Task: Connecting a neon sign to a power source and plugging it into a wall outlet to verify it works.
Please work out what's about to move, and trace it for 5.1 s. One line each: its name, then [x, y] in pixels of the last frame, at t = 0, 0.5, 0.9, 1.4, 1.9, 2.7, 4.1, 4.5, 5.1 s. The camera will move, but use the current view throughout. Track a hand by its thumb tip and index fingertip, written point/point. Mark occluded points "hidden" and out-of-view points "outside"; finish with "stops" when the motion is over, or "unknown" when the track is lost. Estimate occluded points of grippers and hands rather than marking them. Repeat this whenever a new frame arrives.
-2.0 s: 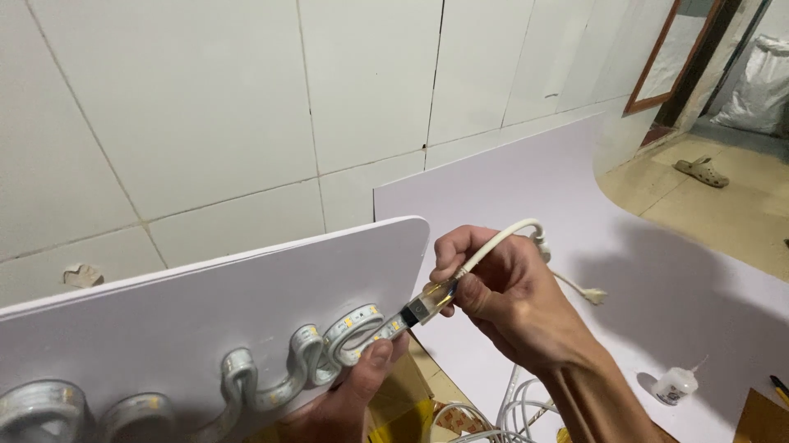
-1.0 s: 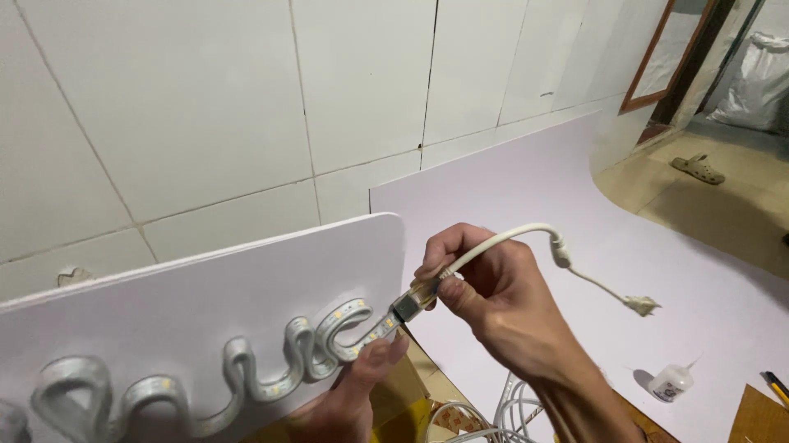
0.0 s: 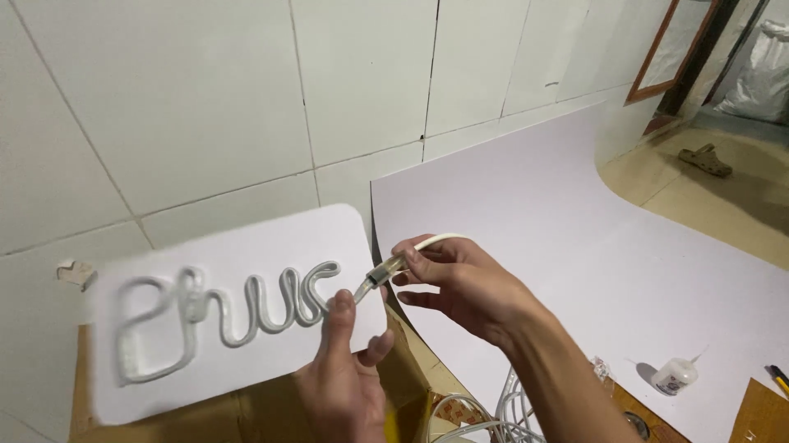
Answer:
white "Phuc" neon sign: [234, 310] [169, 352] [133, 381] [132, 380] [137, 371] [177, 363] hidden hidden outside
white power cord with plug: [454, 236] [383, 269] [373, 298] [402, 264] [398, 202] [338, 212] [102, 341] [33, 349] [33, 354]
left hand: [342, 297]/[351, 303] [312, 321]/[297, 315] [261, 362]/[224, 347] [272, 354]/[226, 336] [282, 351]/[268, 341] [289, 357]/[250, 340] unknown
right hand: [401, 257]/[393, 258] [357, 277]/[355, 288] [384, 296]/[343, 335] [421, 258]/[409, 261] [412, 146]/[416, 142] [270, 136]/[256, 142] outside outside outside

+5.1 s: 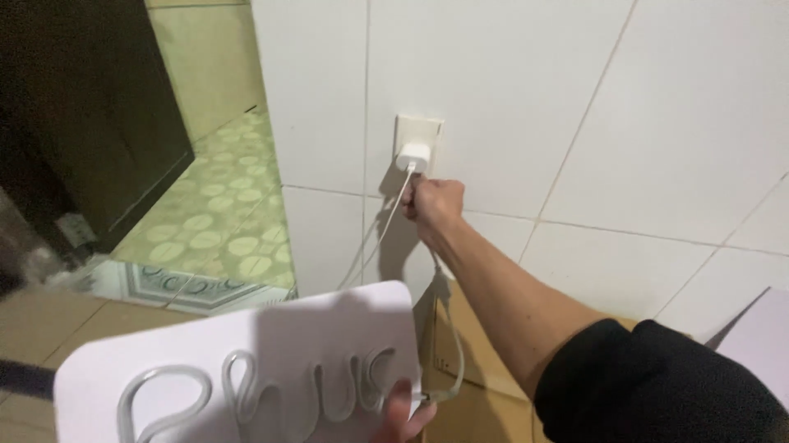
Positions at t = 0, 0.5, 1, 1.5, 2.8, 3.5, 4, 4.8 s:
white "Phuc" neon sign: [247, 375] [219, 343] [164, 390] [194, 380] outside [213, 402] [233, 387] [244, 376]
white power cord with plug: [441, 288] [436, 290] [424, 286] [427, 281] [428, 298] [449, 289] [446, 293] [456, 284]
left hand: [385, 394]/[410, 388] [373, 346]/[322, 318] [346, 367]/[302, 338] [362, 358]/[304, 335] [350, 385]/[282, 359] [376, 367]/[341, 342] [404, 369]/[350, 341] [397, 341]/[388, 346]
right hand: [414, 172]/[408, 188] [411, 184]/[409, 185] [417, 191]/[408, 179] [414, 186]/[405, 180] [436, 379]/[420, 393] [466, 372]/[457, 392] [447, 398]/[437, 360] [463, 362]/[448, 363]

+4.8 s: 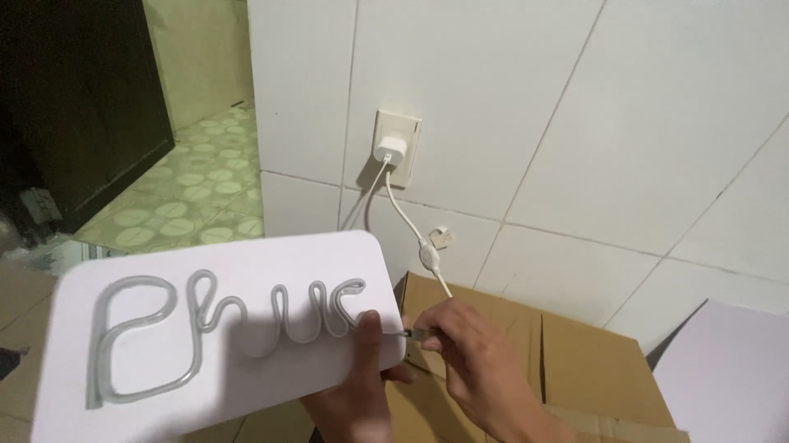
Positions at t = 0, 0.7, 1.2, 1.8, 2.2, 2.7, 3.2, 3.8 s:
white "Phuc" neon sign: [224, 335] [216, 343] [214, 314] [124, 314] [107, 346] [86, 357] [114, 349] [80, 363]
white power cord with plug: [429, 256] [425, 258] [419, 247] [419, 247] [405, 254] stops
left hand: [372, 312]/[363, 320] [370, 312]/[343, 304] [376, 312]/[386, 309] [286, 323]/[318, 356] [260, 339]/[296, 350] [245, 336]/[204, 325] [268, 329]/[233, 325] [263, 325]/[249, 328]
right hand: [431, 335]/[417, 334] [432, 343]/[418, 335] [473, 321]/[465, 304] [430, 202]/[417, 220] [408, 259]/[392, 261] [401, 273]/[395, 261] [341, 361]/[342, 334] [327, 346]/[327, 339]

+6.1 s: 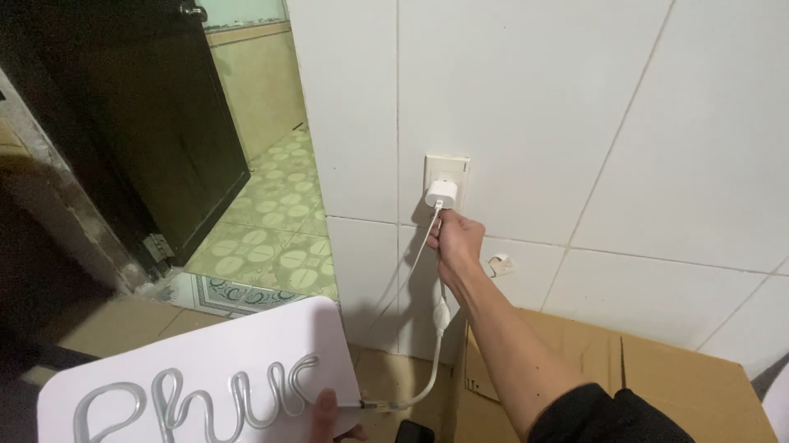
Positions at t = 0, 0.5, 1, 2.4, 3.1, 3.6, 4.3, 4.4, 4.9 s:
white "Phuc" neon sign: hidden hidden [204, 405] [210, 404] [194, 409] [195, 422] [208, 415] [208, 416] [215, 409]
white power cord with plug: [441, 314] [444, 316] [447, 312] [458, 312] [467, 311] [466, 308] [466, 306] [467, 305] [474, 302]
right hand: [439, 213]/[431, 218] [441, 213]/[431, 221] [443, 224]/[434, 221] [403, 401]/[386, 386] [424, 372]/[406, 373] [422, 367]/[408, 362] [425, 361]/[408, 350] [425, 361]/[407, 353] [426, 364]/[410, 366]

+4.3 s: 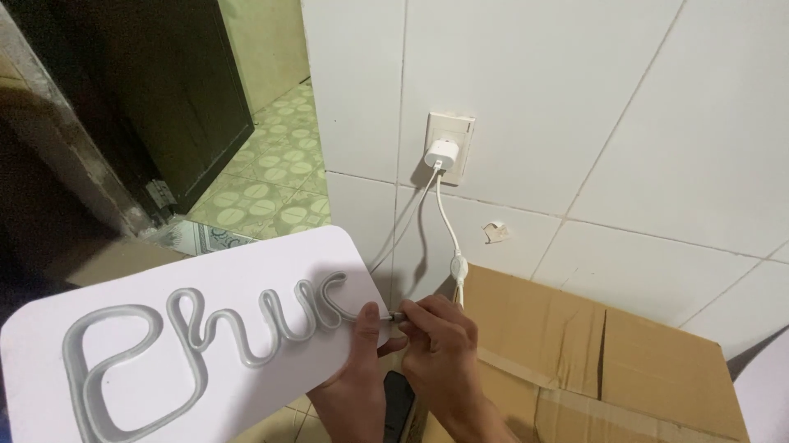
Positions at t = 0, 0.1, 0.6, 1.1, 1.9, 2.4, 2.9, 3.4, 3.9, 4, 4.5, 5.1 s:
white "Phuc" neon sign: [203, 347] [203, 349] [210, 343] [228, 336] [222, 346] [219, 346] [215, 339] [221, 336] [220, 331] [216, 330] [220, 325] [194, 347]
white power cord with plug: [459, 268] [459, 268] [467, 265] [459, 266] [460, 268] [456, 266] [454, 265] [453, 266] [453, 266] [455, 267] [448, 267] [443, 299]
left hand: [370, 305]/[346, 297] [370, 304]/[332, 294] [372, 304]/[351, 299] [378, 304]/[353, 294] [367, 307]/[331, 296] [364, 305]/[328, 296] [358, 307]/[327, 299] [359, 305]/[340, 302] [355, 306]/[335, 306] [343, 308]/[302, 309] [346, 310]/[340, 315] [327, 320]/[305, 313]
right hand: [414, 317]/[398, 305] [414, 318]/[397, 308] [415, 321]/[400, 321] [417, 318]/[400, 311] [416, 313]/[398, 313] [414, 317]/[391, 318] [418, 332]/[405, 312] [404, 335]/[397, 319] [401, 336]/[409, 335] [412, 313]/[421, 320] [449, 166]/[439, 179] [449, 191]/[444, 201]

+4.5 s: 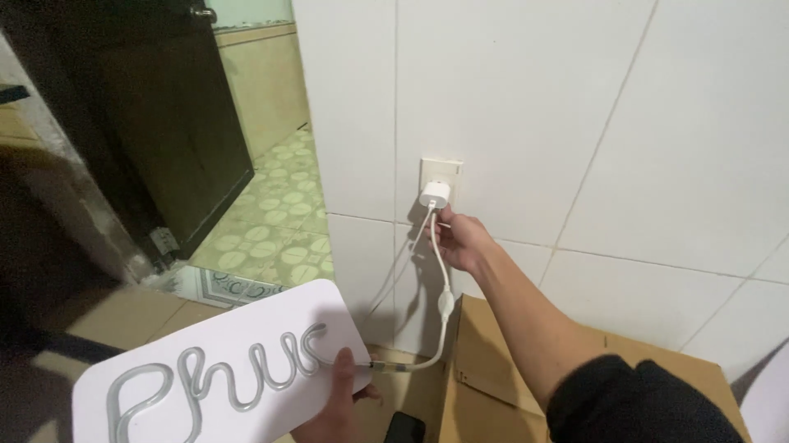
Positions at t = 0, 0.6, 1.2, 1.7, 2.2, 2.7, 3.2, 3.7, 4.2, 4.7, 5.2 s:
white "Phuc" neon sign: [224, 372] [199, 395] [378, 369] outside outside outside outside outside outside outside outside
white power cord with plug: [445, 303] [442, 334] outside outside outside outside outside outside outside outside outside
left hand: [347, 351]/[341, 355] [329, 362]/[306, 356] [554, 412]/[498, 362] outside outside outside outside outside outside outside outside
right hand: [441, 205]/[432, 217] [441, 229]/[438, 239] [645, 417]/[629, 392] outside outside outside outside outside outside outside outside

